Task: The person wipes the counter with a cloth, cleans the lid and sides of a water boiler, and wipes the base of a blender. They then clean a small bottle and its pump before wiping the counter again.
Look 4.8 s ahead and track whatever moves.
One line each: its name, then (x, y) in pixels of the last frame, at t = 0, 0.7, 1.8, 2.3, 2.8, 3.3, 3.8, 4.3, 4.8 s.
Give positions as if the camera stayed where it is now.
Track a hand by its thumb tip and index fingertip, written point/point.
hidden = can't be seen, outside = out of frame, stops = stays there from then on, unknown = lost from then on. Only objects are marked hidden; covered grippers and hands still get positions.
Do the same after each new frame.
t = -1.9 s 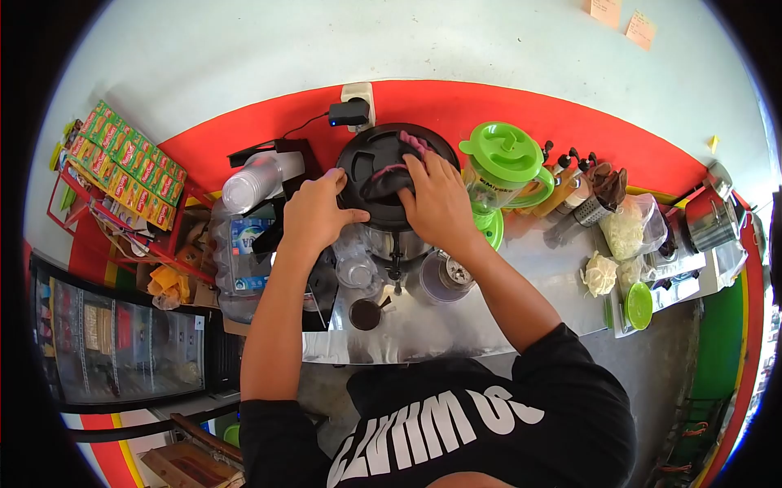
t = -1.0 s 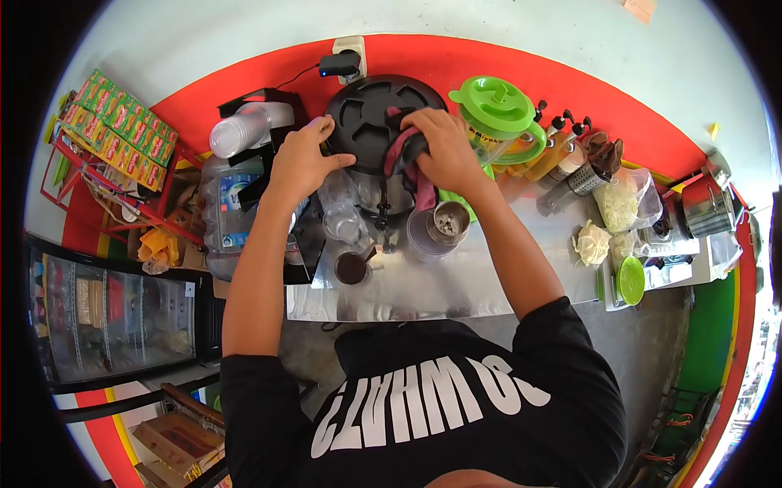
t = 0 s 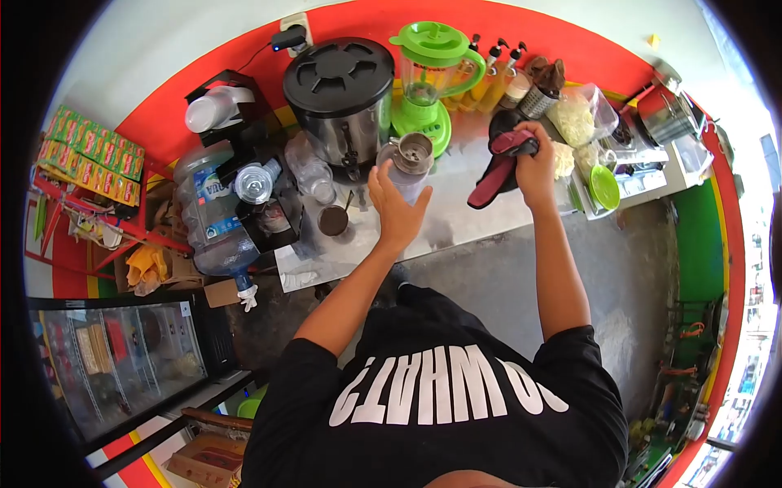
pink and dark grey cloth: (503, 159) (490, 145) (491, 211) (384, 197) (385, 248) (393, 181) (393, 205) (404, 110) (387, 134)
translucent jar with metal funnel top: (407, 165) (407, 167) (493, 159) stops
left hand: (426, 190)/(388, 160) (430, 179)/(384, 156) (481, 196)/(449, 168) (353, 262)/(335, 255) (343, 262)/(330, 253) (358, 271)/(353, 255) (378, 196)/(376, 187) (340, 62)/(337, 50) (335, 68)/(320, 53)
right hand: (519, 146)/(515, 132) (489, 153)/(495, 133) (492, 226)/(501, 199) (386, 214)/(389, 186) (407, 262)/(382, 242) (399, 198)/(396, 170) (407, 205)/(389, 200) (403, 126)/(408, 97) (372, 138)/(392, 115)

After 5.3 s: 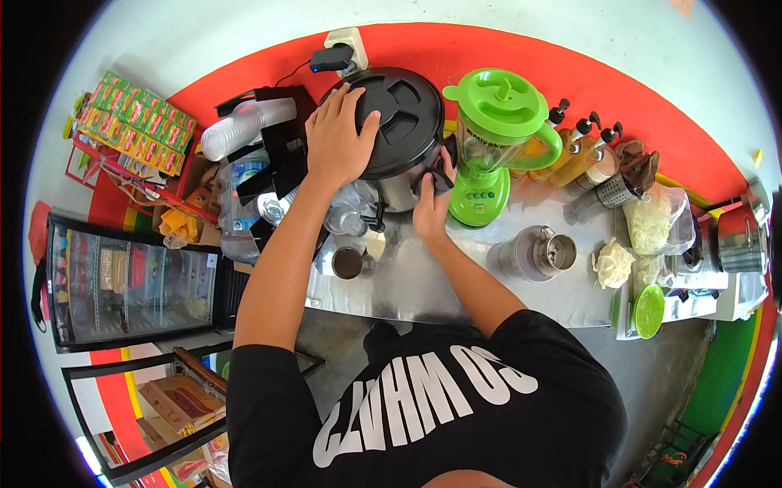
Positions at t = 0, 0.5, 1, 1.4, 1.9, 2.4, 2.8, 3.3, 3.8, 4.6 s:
pink and dark grey cloth: (435, 178) (438, 166) (417, 192) (403, 201) (410, 201) (438, 182) (416, 202) (411, 193) (421, 163) (420, 209)
right hand: (430, 172)/(442, 148) (424, 171)/(454, 147) (412, 200)/(450, 158) (407, 200)/(443, 167) (401, 207)/(444, 167) (426, 178)/(447, 147) (420, 203)/(445, 161) (403, 195)/(442, 157) (406, 189)/(430, 137) (434, 230)/(424, 201)

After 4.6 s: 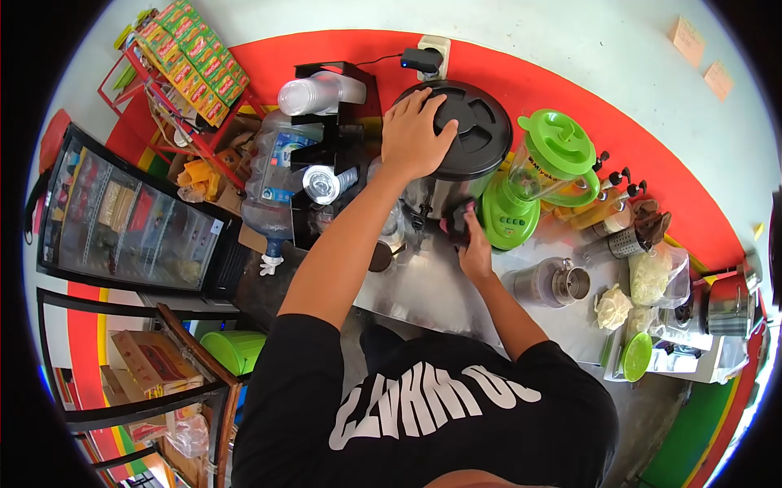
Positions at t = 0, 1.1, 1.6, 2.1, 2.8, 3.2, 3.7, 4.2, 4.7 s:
pink and dark grey cloth: (458, 221) (435, 189) (378, 173) (382, 108) (398, 117) (413, 103) (399, 99) (426, 120) (449, 123)
left hand: (451, 123)/(441, 95) (452, 200)/(419, 176) (392, 170)/(388, 160) (389, 104)/(409, 106) (417, 125)/(412, 110) (426, 109)/(426, 105) (416, 110)/(411, 98) (452, 145)/(443, 115) (486, 134)/(488, 107)
right hand: (464, 244)/(465, 214) (451, 153)/(458, 117) (444, 157)/(460, 122) (444, 155)/(460, 121) (443, 152)/(458, 123) (442, 151)/(458, 124) (443, 149)/(459, 124) (466, 171)/(474, 143) (463, 202)/(484, 158)

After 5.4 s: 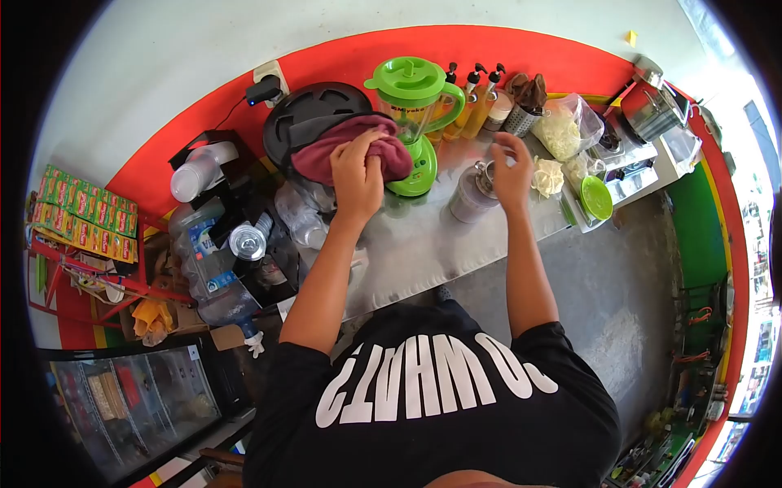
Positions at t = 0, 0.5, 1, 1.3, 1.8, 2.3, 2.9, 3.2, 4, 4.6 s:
pink and dark grey cloth: (352, 146) (405, 134) (338, 171) (322, 173) (383, 133) (472, 182) (435, 153) (430, 145) (436, 156) (407, 181)
translucent jar with metal funnel top: (477, 190) (479, 192) (447, 201) (401, 210) (385, 214) stops
left hand: (372, 153)/(380, 134) (365, 124)/(377, 104) (301, 170)/(308, 147) (284, 176)/(291, 149) (357, 127)/(368, 100) (466, 198)/(465, 172) (414, 76)/(406, 57) stops
right hand: (489, 149)/(492, 137) (516, 170)/(496, 178) (464, 176)/(447, 185) (415, 184)/(404, 193) (404, 185)/(397, 189) (469, 170)/(460, 168) (432, 172)/(429, 159) (428, 155)/(424, 141) (434, 174)/(424, 160) (394, 187)/(385, 170)

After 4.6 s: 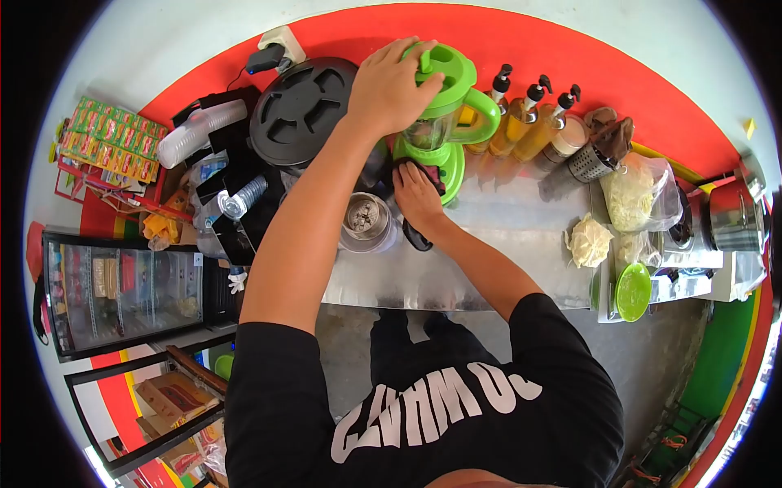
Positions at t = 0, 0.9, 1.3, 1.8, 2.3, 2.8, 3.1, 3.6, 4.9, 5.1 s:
pink and dark grey cloth: (418, 189) (457, 170) (445, 210) (443, 168) (444, 200) (450, 165) (441, 170) (438, 186) (459, 188) (456, 188)
right hand: (400, 190)/(398, 168) (456, 165)/(466, 145) (448, 231)/(439, 218) (446, 166)/(450, 154) (406, 185)/(407, 180) (447, 169)/(449, 163) (437, 170)/(444, 167) (409, 187)/(406, 173) (436, 186)/(422, 170) (439, 184)/(430, 172)

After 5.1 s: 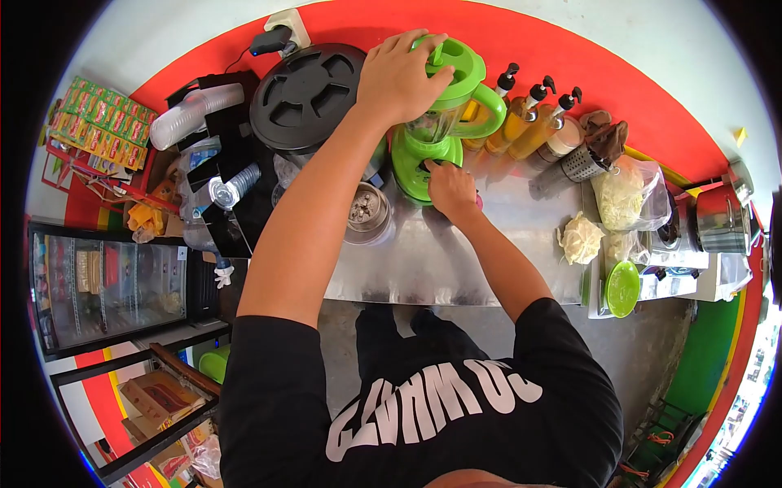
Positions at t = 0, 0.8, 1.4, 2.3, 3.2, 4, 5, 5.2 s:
pink and dark grey cloth: (455, 182) (452, 175) (441, 192) (425, 202) (420, 216) (435, 211) (473, 167) (479, 160)
right hand: (438, 177)/(429, 166) (443, 182)/(444, 163) (431, 194)/(433, 177) (429, 179)/(430, 165) (426, 192)/(432, 172) (412, 210)/(418, 185) (446, 166)/(458, 146) (456, 146)/(461, 131)

